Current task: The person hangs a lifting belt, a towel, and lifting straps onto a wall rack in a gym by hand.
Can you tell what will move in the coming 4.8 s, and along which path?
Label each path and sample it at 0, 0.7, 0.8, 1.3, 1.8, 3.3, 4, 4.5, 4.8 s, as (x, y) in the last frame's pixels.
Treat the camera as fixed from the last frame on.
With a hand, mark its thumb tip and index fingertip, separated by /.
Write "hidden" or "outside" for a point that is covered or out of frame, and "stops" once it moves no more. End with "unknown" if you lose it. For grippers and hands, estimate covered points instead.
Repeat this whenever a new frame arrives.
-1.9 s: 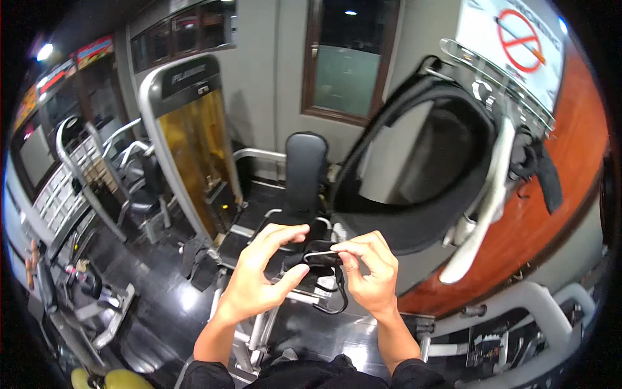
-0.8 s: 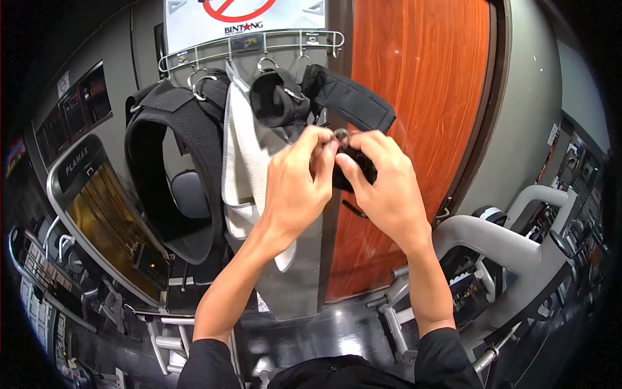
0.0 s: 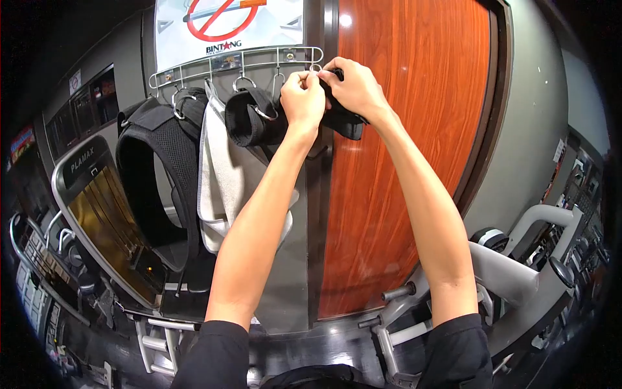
black lifting strap with hooks: (335, 99) (324, 105) (323, 107) (325, 114) stops
black lifting strap with hooks: (107, 307) (107, 307) (107, 307) (107, 307) (107, 307) (115, 316) (116, 316) (113, 320) (119, 319)
left hand: (314, 71)/(318, 78) (307, 94)/(308, 88) (309, 95)/(303, 85) (274, 198)/(278, 184) (162, 316)/(161, 307) (116, 314)/(110, 307) (106, 306)/(106, 302) (121, 319)/(118, 313) (128, 318)/(126, 311)
right hand: (322, 74)/(327, 73) (318, 95)/(324, 87) (316, 100)/(323, 87) (322, 145)/(316, 136) (215, 272)/(207, 270) (123, 309)/(124, 306) (123, 297)/(124, 296) (113, 302)/(113, 301) (121, 301)/(120, 302)

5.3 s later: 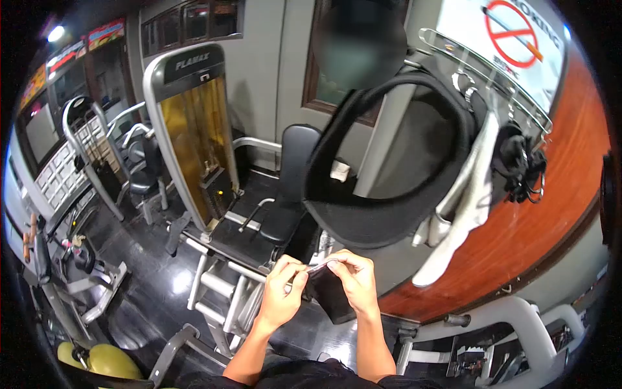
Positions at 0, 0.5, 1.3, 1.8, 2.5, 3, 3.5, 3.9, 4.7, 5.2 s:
black lifting strap with hooks: (328, 290) (423, 304) (514, 256) (547, 193) (528, 169) (534, 179) (542, 183) stops
left hand: (306, 272)/(306, 271) (419, 302)/(405, 302) (519, 239)/(510, 248) (556, 174)/(551, 164) (538, 145)/(534, 143) (552, 166)/(547, 158) (321, 277)/(324, 271) (230, 304)/(230, 300) (184, 245)/(173, 232) (185, 235)/(178, 227)
right hand: (330, 263)/(323, 260) (428, 280)/(425, 276) (525, 251)/(526, 243) (567, 183)/(564, 176) (545, 153)/(543, 149) (558, 181)/(561, 170) (424, 275)/(418, 264) (292, 273)/(283, 263) (196, 241)/(194, 226) (184, 229)/(187, 222)

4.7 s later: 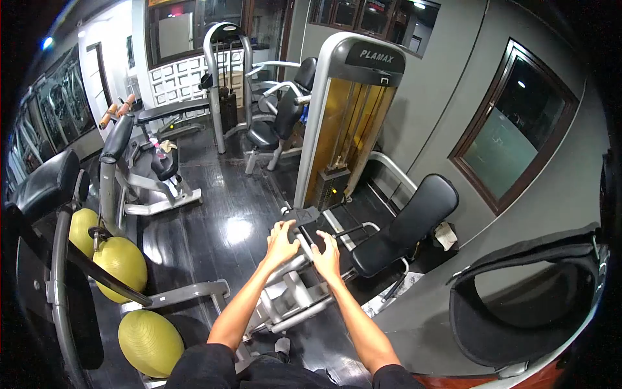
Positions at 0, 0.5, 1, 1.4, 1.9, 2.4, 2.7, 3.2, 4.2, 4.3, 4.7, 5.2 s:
black lifting strap with hooks: (301, 217) (302, 217) (312, 226) (325, 243) (358, 290) (422, 356) (447, 386) outside hidden hidden hidden hidden
left hand: (297, 242)/(292, 221) (301, 230)/(298, 217) (298, 219)/(303, 225) (298, 242)/(302, 239) (336, 297)/(337, 288) (398, 350)/(401, 348) (421, 382)/(432, 375) outside unknown
right hand: (313, 246)/(319, 231) (302, 222)/(308, 216) (315, 223)/(319, 220) (334, 242)/(340, 225) (367, 297)/(369, 283) (449, 333)/(435, 327) (474, 368)/(466, 365) outside unknown

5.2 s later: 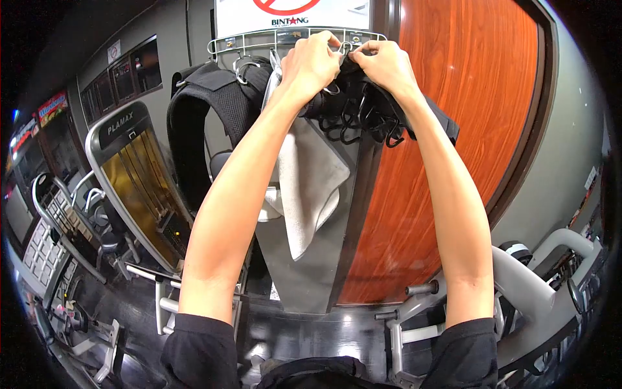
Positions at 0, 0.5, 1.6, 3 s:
left hand: (338, 53)/(334, 43) (333, 69)/(332, 61) (208, 334)/(207, 332) (122, 384)/(121, 381)
right hand: (356, 57)/(358, 53) (353, 68)/(356, 64) (245, 278)/(238, 289) (130, 319)/(131, 329)

